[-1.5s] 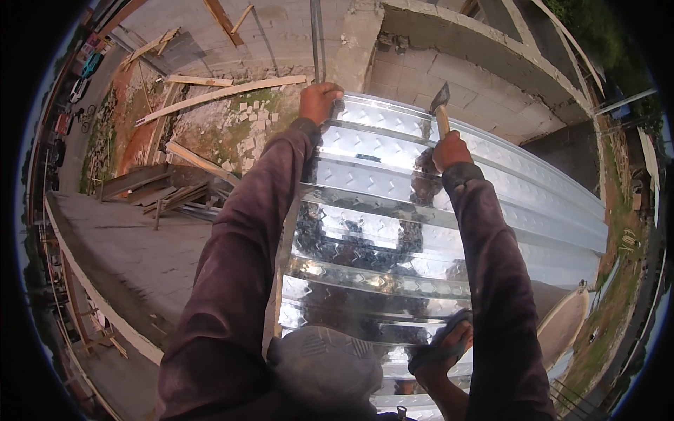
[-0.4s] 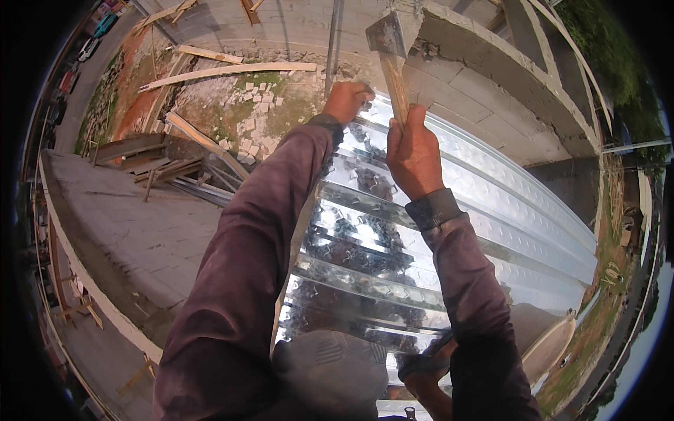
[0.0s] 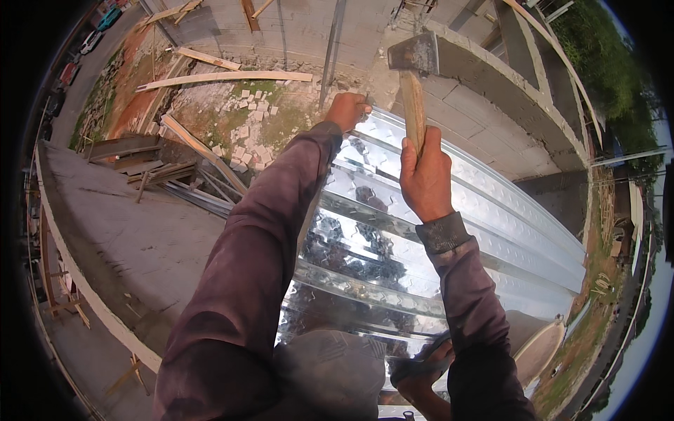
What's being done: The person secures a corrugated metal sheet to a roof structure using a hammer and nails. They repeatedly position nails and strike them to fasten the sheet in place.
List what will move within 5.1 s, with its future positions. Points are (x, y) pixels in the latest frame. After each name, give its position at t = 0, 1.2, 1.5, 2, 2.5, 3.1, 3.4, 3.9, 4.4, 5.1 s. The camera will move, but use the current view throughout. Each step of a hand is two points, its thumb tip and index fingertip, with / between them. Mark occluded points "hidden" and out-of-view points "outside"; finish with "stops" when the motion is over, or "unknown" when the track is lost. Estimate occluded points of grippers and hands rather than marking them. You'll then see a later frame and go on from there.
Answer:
wooden-handled hatchet hammer: (412, 89) (423, 130) (412, 127) (413, 124) (411, 124) (407, 93) (406, 111) (408, 98) (433, 95) (435, 158)
small metal nail: (366, 99) hidden hidden (378, 99) (373, 99) (372, 101) (376, 108) (373, 111) (377, 109) (390, 120)
left hand: (371, 107)/(369, 107) (374, 125)/(375, 123) (373, 120)/(373, 120) (377, 107)/(378, 105) (373, 104)/(373, 104) (373, 107)/(372, 106) (377, 117)/(374, 114) (372, 118)/(372, 115) (376, 116)/(374, 112) (377, 124)/(380, 117)
right hand: (407, 143)/(420, 140) (415, 160)/(429, 161) (411, 155)/(421, 156) (411, 157)/(419, 159) (410, 156)/(420, 158) (403, 139)/(415, 139) (401, 156)/(410, 156) (398, 147)/(408, 146) (413, 144)/(426, 144) (435, 187)/(441, 192)

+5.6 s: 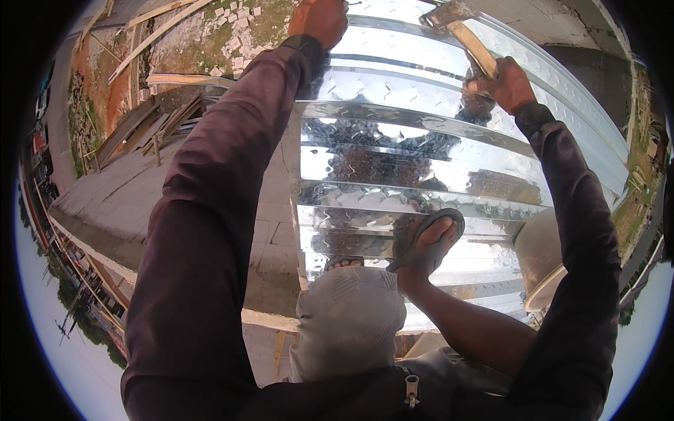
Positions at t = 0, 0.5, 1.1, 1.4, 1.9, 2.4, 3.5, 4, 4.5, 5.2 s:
wooden-handled hatchet hammer: (465, 36) (460, 66) (451, 58) (455, 54) (456, 54) outside outside outside outside outside
small metal nail: (354, 3) hidden hidden hidden hidden hidden outside outside outside outside
left hand: (344, 3)/outside (322, 17)/outside (334, 22)/(332, 19) (340, 17)/(336, 15) outside outside outside outside outside (335, 2)/outside
right hand: (470, 85)/(490, 74) (453, 91)/(472, 80) (463, 101)/(479, 89) (466, 99)/(483, 87) (469, 100)/(483, 86) (431, 14)/(454, 12) (398, 6)/(424, 2) outside outside (375, 19)/(385, 9)

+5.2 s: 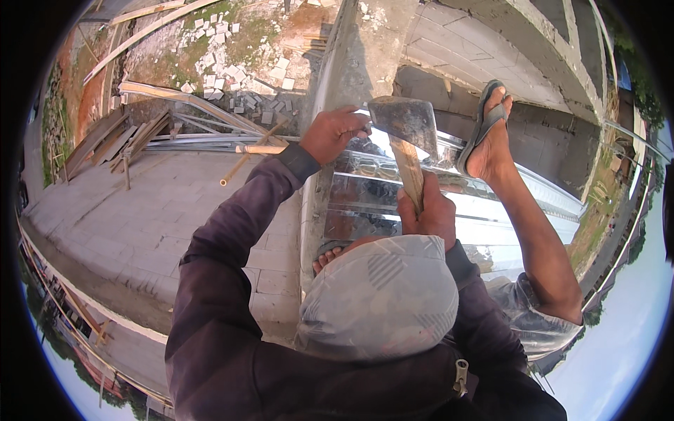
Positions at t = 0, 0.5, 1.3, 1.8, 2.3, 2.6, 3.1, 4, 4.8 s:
wooden-handled hatchet hammer: (405, 156) (428, 153) (403, 165) (454, 195) (416, 155) (400, 159) (428, 158) (518, 217) (583, 54)
left hand: (359, 131)/(364, 130) (355, 131)/(366, 132) (355, 132)/(368, 125) (359, 134)/(373, 133) (356, 136)/(367, 135) (357, 132)/(369, 131) (358, 135)/(370, 130) (357, 78)/(335, 59) (358, 77)/(337, 58)
right hand: (402, 195)/(411, 180) (409, 197)/(425, 177) (397, 203)/(406, 186) (402, 202)/(419, 189) (403, 199)/(416, 189) (398, 201)/(408, 190) (400, 193)/(408, 190) (454, 199)/(444, 203) (533, 63)/(519, 78)

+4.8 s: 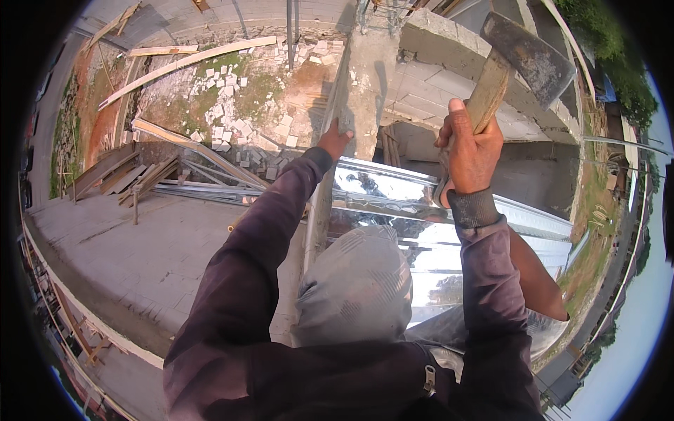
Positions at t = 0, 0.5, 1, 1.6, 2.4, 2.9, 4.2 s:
wooden-handled hatchet hammer: (497, 79) (454, 112) (448, 193) (453, 193) (465, 193) (383, 171) (429, 137)
left hand: (351, 133)/(334, 117) (353, 135)/(335, 118) (332, 167)/(321, 142) (347, 216)/(316, 181) (341, 210)/(322, 177) (344, 212)/(323, 179) (345, 218)/(320, 194)
right hand: (457, 100)/(454, 114) (459, 142)/(448, 157) (418, 199)/(423, 188) (413, 185)/(416, 184) (414, 186)/(419, 184) (400, 187)/(405, 182) (416, 162)/(420, 166)

